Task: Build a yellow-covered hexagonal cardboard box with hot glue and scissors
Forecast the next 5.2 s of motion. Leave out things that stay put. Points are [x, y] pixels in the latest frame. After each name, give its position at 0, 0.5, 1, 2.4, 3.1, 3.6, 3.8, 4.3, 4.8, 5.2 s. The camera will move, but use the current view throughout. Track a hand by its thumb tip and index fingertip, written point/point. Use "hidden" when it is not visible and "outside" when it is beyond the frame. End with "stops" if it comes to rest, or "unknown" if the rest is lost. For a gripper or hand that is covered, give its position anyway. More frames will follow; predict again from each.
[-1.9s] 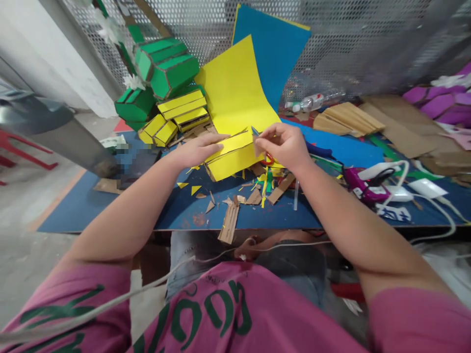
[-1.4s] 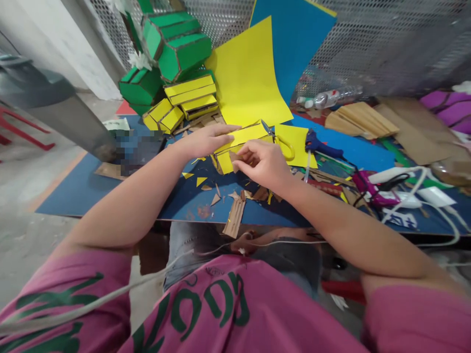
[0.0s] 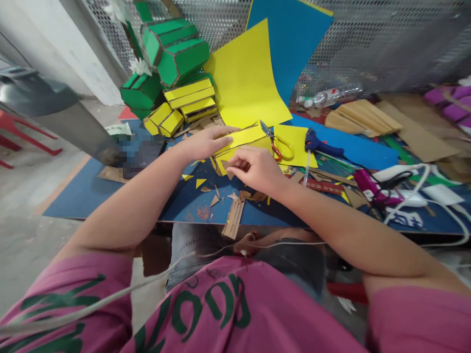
yellow-covered hexagonal cardboard box: [239, 145] [235, 141] [242, 137] [246, 132] [255, 135] [256, 134] [256, 133] [256, 133] [255, 136] [254, 136]
left hand: [232, 141]/[240, 132] [223, 128]/[232, 124] unknown
right hand: [229, 169]/[233, 169] [280, 127]/[285, 113] [255, 156]/[264, 114] [263, 154]/[274, 111] [249, 157]/[268, 107] [250, 156]/[271, 107] [250, 157]/[270, 108] [250, 155]/[271, 108] [246, 157]/[267, 113] [248, 157]/[265, 114]

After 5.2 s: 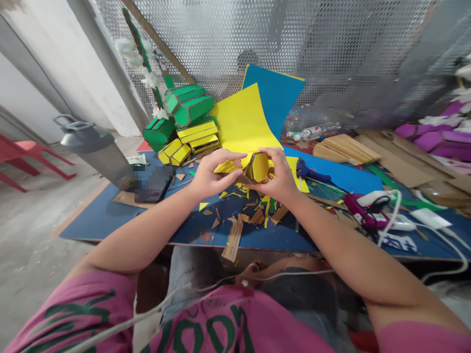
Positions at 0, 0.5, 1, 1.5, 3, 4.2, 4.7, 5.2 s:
yellow-covered hexagonal cardboard box: [249, 168] [244, 165] [246, 168] [237, 166] [240, 177] [239, 176] [238, 178] [238, 182]
blue hot glue gun: [311, 174] [311, 174] [309, 170] [305, 148] [298, 166] [318, 169] hidden hidden
narrow brown cardboard scrap: hidden hidden [284, 171] [284, 171] [284, 171] [284, 171] [289, 159] [253, 174]
left hand: [241, 173]/[247, 158] [244, 178]/[243, 152] [240, 171]/[244, 152] [237, 177]/[239, 150] [243, 186]/[242, 162] [239, 183]/[239, 162] [240, 184]/[239, 164] [242, 188]/[242, 167]
right hand: [245, 183]/[257, 151] [246, 186]/[256, 149] [309, 183]/[309, 176] [302, 157]/[299, 162] [293, 176]/[290, 174] [317, 177]/[321, 169] [287, 163]/[281, 162] [260, 170]/[253, 173]

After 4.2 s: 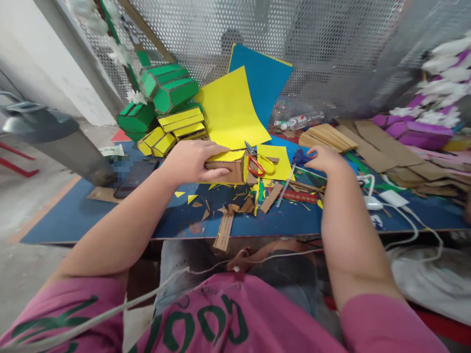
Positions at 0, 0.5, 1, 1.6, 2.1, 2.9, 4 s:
yellow-covered hexagonal cardboard box: [228, 166] [227, 168] [228, 172] [230, 174] stops
blue hot glue gun: [303, 158] hidden hidden [309, 165] stops
narrow brown cardboard scrap: [272, 160] [277, 148] [244, 163] [241, 167] [249, 172] [260, 165] [261, 169]
left hand: [229, 174]/[228, 151] [229, 174]/[228, 153] [232, 178]/[231, 156] [234, 180]/[233, 158] [236, 182]/[234, 162] stops
right hand: [302, 165]/[306, 157] [275, 152]/[270, 151] [250, 159]/[243, 163] [247, 163]/[241, 168] [255, 168]/[249, 172] [264, 164]/[259, 164] [262, 167]/[257, 167]

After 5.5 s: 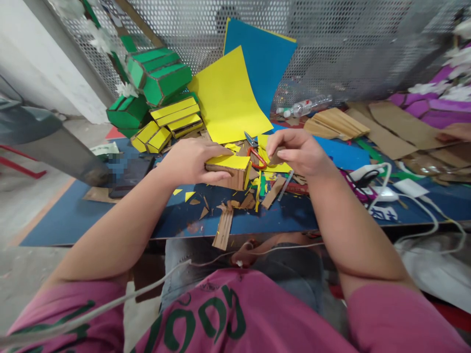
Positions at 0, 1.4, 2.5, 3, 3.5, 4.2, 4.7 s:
right hand: [273, 156]/[270, 153] [253, 174]/[251, 166] [245, 173]/[251, 171] [251, 165]/[260, 160] [274, 146]/[278, 143] [278, 135]/[282, 132] [274, 139]/[281, 133]

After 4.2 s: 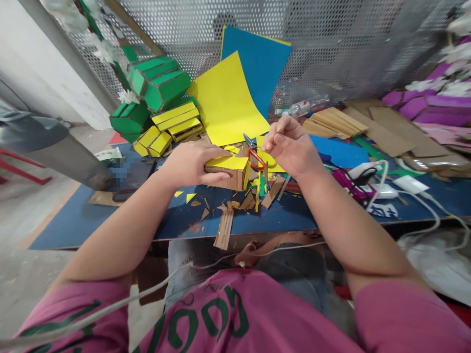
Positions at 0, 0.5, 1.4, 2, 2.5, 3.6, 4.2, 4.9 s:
right hand: [274, 137]/[279, 133] [271, 141]/[278, 134] [275, 141]/[277, 131] [275, 136]/[277, 126] [277, 131]/[280, 129] [269, 138]/[276, 132] [251, 149]/[251, 146] [245, 172]/[245, 168]

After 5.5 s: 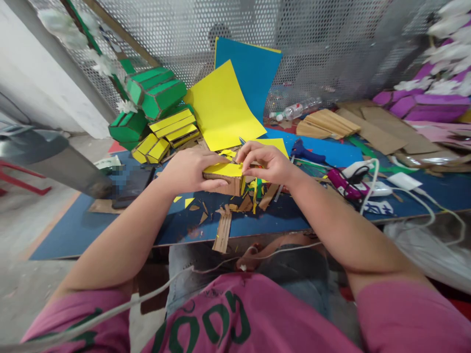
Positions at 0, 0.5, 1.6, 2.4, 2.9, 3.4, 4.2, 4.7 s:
yellow-covered hexagonal cardboard box: [224, 177] [225, 176] [221, 177] [224, 194] [226, 196] [217, 170] [209, 147] [225, 145]
rectangular brown cardboard piece: hidden hidden hidden [214, 166] [213, 164] [196, 141] [194, 121] hidden
left hand: [228, 185]/[228, 163] [227, 185]/[229, 161] [152, 124]/[190, 130] [206, 146]/[209, 152] [217, 165]/[213, 165] [200, 145]/[202, 139] [186, 131]/[197, 129] unknown
right hand: [242, 175]/[244, 173] [259, 140]/[260, 151] [240, 188]/[231, 169] [237, 179]/[235, 169] [239, 182]/[235, 174] [240, 182]/[230, 152] [226, 155]/[232, 132] [248, 134]/[241, 133]

